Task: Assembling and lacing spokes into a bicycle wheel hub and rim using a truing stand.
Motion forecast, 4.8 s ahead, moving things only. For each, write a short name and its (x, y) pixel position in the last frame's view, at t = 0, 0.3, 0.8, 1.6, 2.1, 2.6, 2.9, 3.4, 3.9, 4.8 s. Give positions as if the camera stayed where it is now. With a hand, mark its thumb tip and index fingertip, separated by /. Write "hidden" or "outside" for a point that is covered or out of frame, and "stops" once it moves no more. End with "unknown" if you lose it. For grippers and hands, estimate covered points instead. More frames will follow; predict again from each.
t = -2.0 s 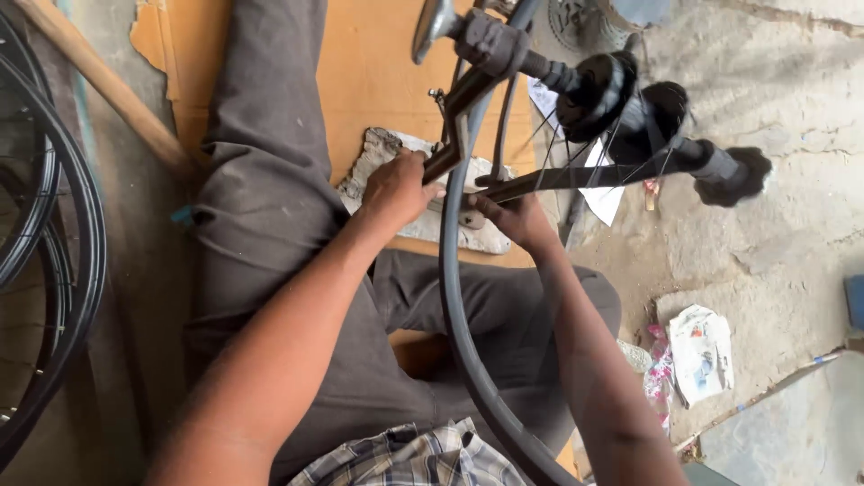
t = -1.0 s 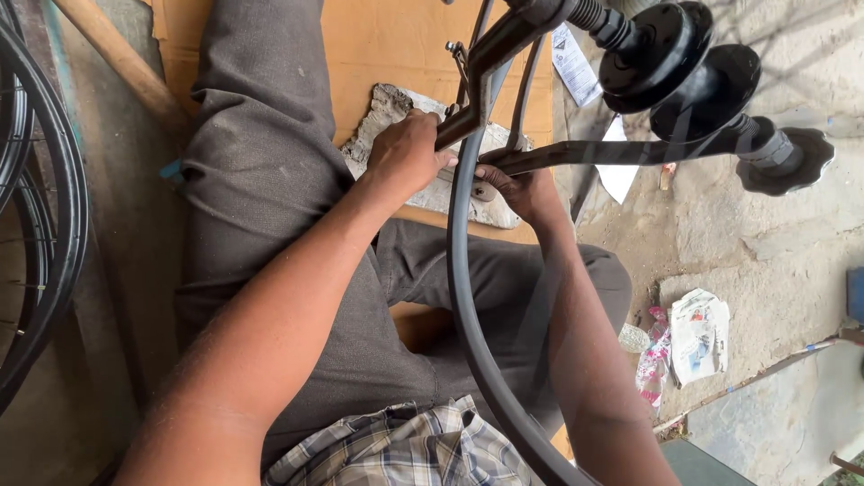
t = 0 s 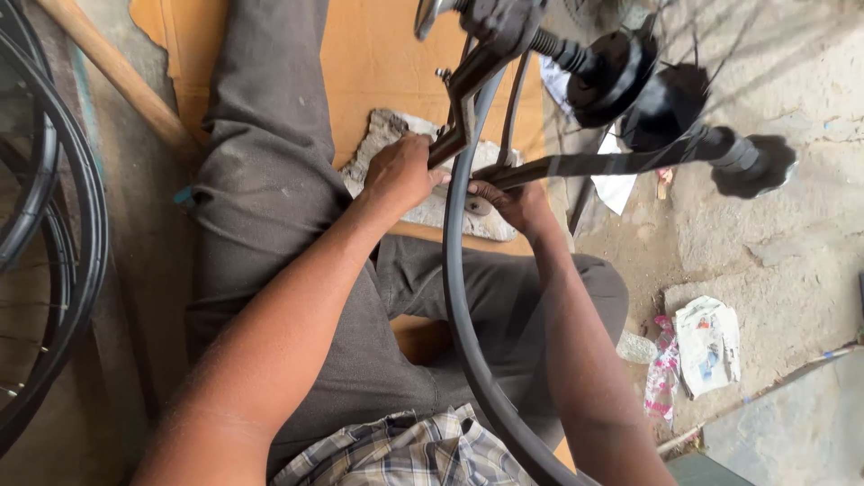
black spoked bicycle wheel: (640, 92) (640, 92) (640, 92) (648, 78) (646, 83) (644, 79) (647, 82) (650, 81) (640, 78) (669, 85)
left hand: (448, 176)/(429, 155) (427, 179)/(419, 147) (383, 182)/(399, 139) (419, 342)/(424, 309) (399, 341)/(433, 310) (401, 341)/(435, 311) (401, 347)/(435, 312) (395, 351)/(432, 314) (390, 352)/(428, 315) (418, 358)/(442, 318)

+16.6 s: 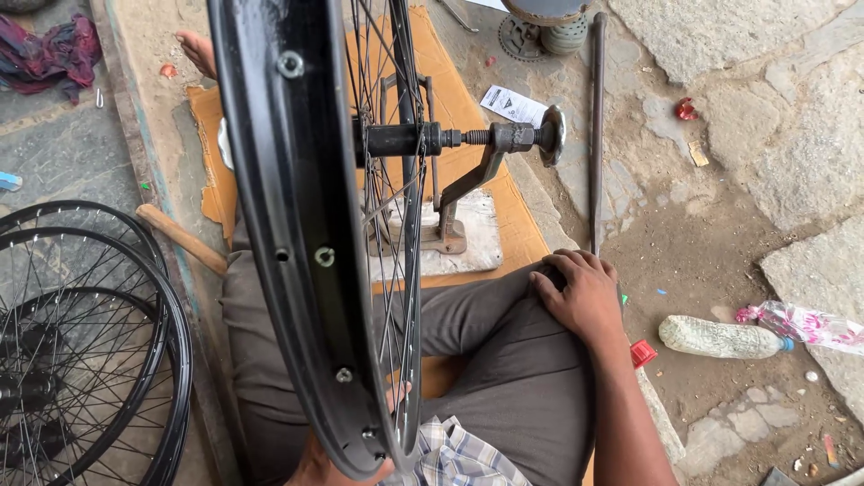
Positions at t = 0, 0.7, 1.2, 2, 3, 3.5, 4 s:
right hand: (533, 277)/(547, 259) (525, 276)/(539, 254) (424, 239)/(430, 212) (424, 242)/(441, 227) stops

